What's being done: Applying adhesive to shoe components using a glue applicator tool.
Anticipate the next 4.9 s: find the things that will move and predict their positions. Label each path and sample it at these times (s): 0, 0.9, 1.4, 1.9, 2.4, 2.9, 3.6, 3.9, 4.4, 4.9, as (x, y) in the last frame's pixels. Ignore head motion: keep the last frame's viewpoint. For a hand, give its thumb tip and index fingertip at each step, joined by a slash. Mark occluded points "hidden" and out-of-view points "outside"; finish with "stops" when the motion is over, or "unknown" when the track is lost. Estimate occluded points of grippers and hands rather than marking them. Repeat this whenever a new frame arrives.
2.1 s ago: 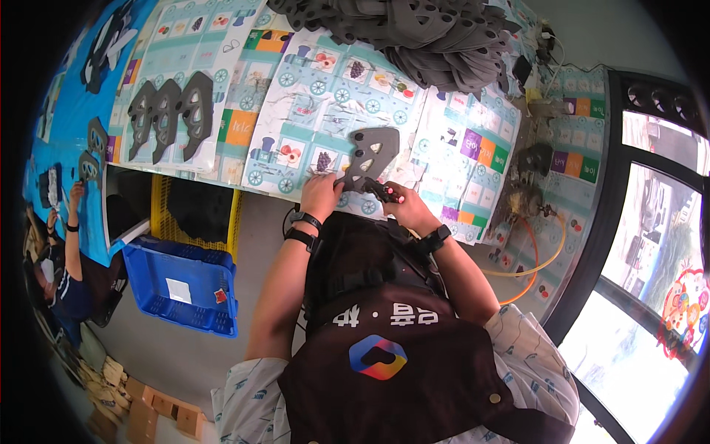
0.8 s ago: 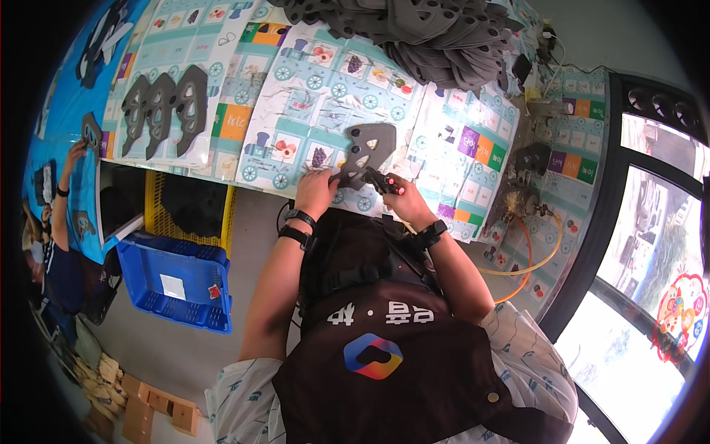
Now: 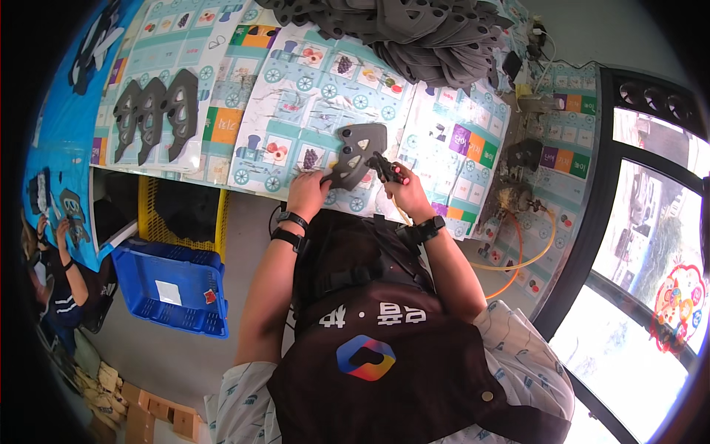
black glue applicator gun: (384, 169) (396, 158) (391, 156) (382, 157) (384, 164) (377, 167) (368, 174) (372, 175) (364, 180) (376, 182)
right hand: (388, 184)/(385, 177) (394, 174)/(393, 167) (390, 172)/(388, 163) (384, 173)/(381, 166) (388, 179)/(385, 173) (381, 183)/(378, 177) (375, 190)/(369, 177) (380, 191)/(375, 183) (372, 195)/(365, 181) (376, 202)/(373, 191)

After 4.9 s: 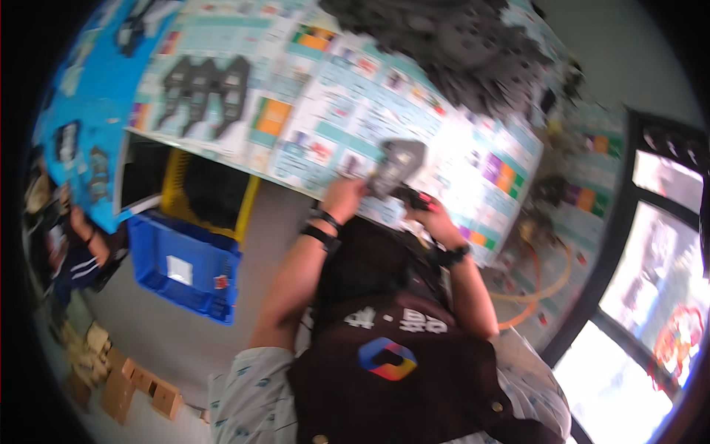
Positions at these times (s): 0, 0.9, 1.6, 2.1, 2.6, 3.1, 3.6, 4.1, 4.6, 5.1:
black glue applicator gun: (412, 198) (440, 198) (451, 211) (448, 204) (453, 218) (453, 217) (445, 199) (425, 202) (407, 204) (401, 202)
grey shoe panel with cutouts: (396, 165) (314, 25) (300, 24) (274, 20) stops
grey shoe panel with cutouts: hidden hidden (463, 50) (463, 50) (465, 46) (451, 59) (387, 168) (388, 164) (397, 166) (396, 166)
left hand: (368, 189)/(362, 190) (326, 48)/(302, 30) (304, 46)/(305, 50) (358, 38)/(344, 40) (454, 68)/(451, 42) (423, 40)/(423, 31) (354, 173)/(334, 149) (355, 185)/(346, 180) (366, 194)/(353, 199) (366, 197)/(354, 204)
right hand: (409, 216)/(407, 206) (439, 217)/(439, 206) (449, 227)/(447, 214) (445, 219)/(447, 210) (447, 233)/(452, 223) (446, 232)/(453, 217) (443, 218)/(443, 201) (426, 221)/(424, 204) (410, 221)/(406, 200) (408, 217)/(404, 199)

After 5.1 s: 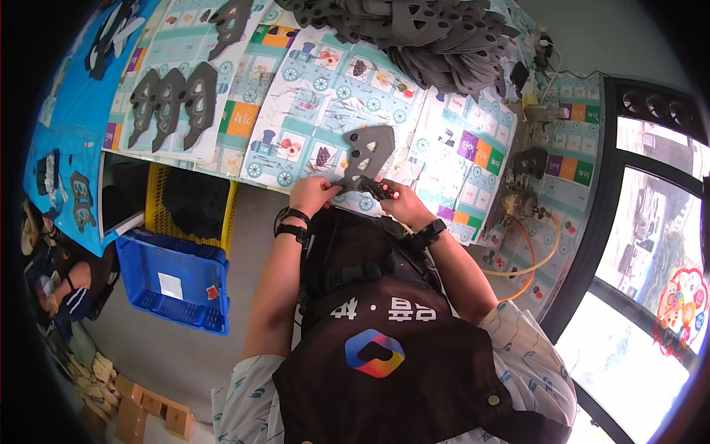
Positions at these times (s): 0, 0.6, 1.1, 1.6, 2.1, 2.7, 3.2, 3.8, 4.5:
black glue applicator gun: (376, 189) (379, 187) (404, 180) stops
right hand: (385, 203)/(379, 185) (387, 203)/(382, 184) (401, 201)/(395, 191) (410, 190)/(401, 183) stops

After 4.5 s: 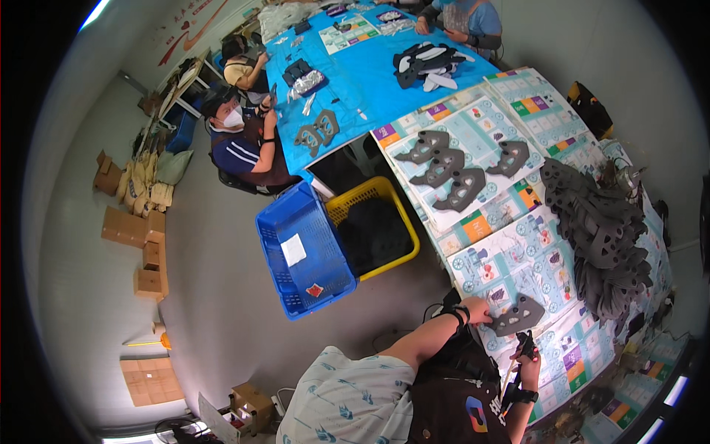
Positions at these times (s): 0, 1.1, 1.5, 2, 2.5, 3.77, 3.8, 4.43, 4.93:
black glue applicator gun: (525, 345) (526, 352) (524, 354) (508, 345) (507, 343) (521, 339) (521, 339) (531, 337) (536, 335)
right hand: (521, 359)/(520, 350) (519, 361)/(519, 355) (514, 365)/(517, 356) (505, 356)/(509, 344) (504, 354)/(509, 342) (517, 351)/(517, 344) (518, 350)/(517, 344) (524, 347)/(525, 342) (529, 345)/(530, 339)

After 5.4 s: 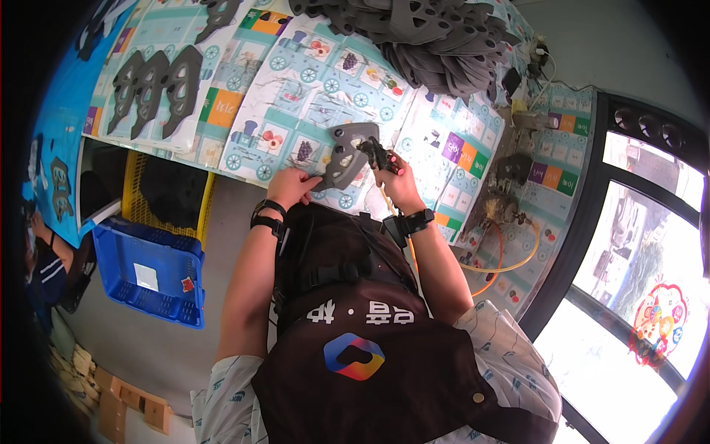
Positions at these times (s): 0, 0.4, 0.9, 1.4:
black glue applicator gun: (377, 154) (374, 160) (379, 166) (366, 168)
right hand: (378, 171)/(376, 165) (377, 176)/(373, 171) (381, 182)/(378, 176) (370, 185)/(364, 178)

